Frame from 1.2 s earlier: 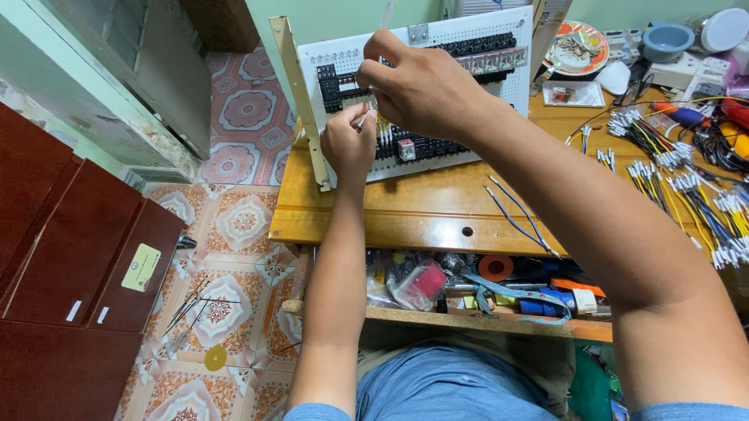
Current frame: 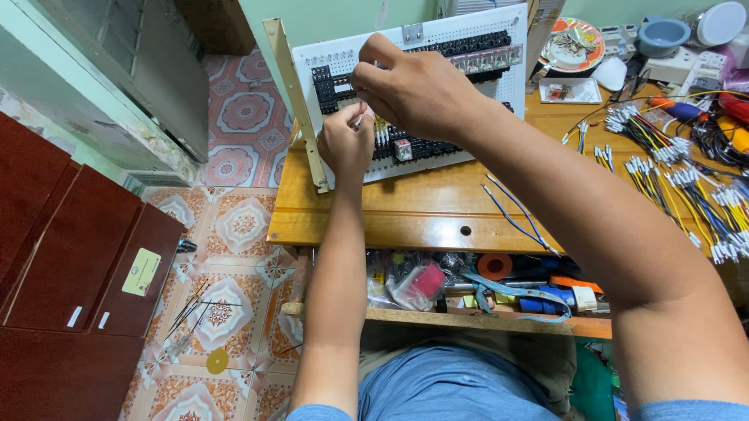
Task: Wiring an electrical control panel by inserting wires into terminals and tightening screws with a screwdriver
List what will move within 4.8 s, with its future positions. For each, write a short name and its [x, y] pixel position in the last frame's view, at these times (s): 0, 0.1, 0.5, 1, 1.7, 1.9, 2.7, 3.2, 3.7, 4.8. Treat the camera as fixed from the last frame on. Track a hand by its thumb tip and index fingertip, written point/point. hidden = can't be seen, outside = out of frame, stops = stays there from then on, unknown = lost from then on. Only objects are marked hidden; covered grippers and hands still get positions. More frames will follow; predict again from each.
right hand: [360, 90]/[367, 82] [362, 88]/[365, 79] [378, 93]/[359, 79] [379, 90]/[367, 79] [367, 97]/[377, 80] [365, 93]/[377, 77] [378, 98]/[375, 84] [376, 91]/[369, 76] [378, 87]/[381, 86] [370, 92]/[375, 79]

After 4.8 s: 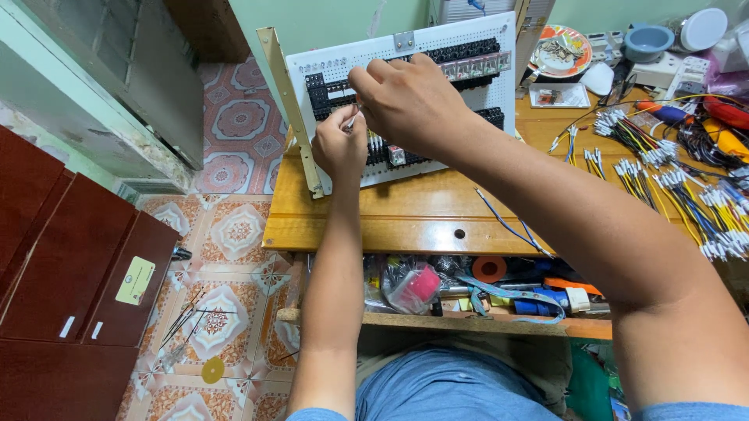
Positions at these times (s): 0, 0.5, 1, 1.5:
blue and orange screwdriver: hidden hidden [403, 121] [473, 172]
left hand: [359, 115]/[357, 105] [358, 115]/[361, 110] [351, 118]/[359, 111] [353, 130]/[361, 118]
right hand: [363, 100]/[368, 87] [361, 96]/[375, 93] [403, 128]/[412, 108] [479, 176]/[487, 167]

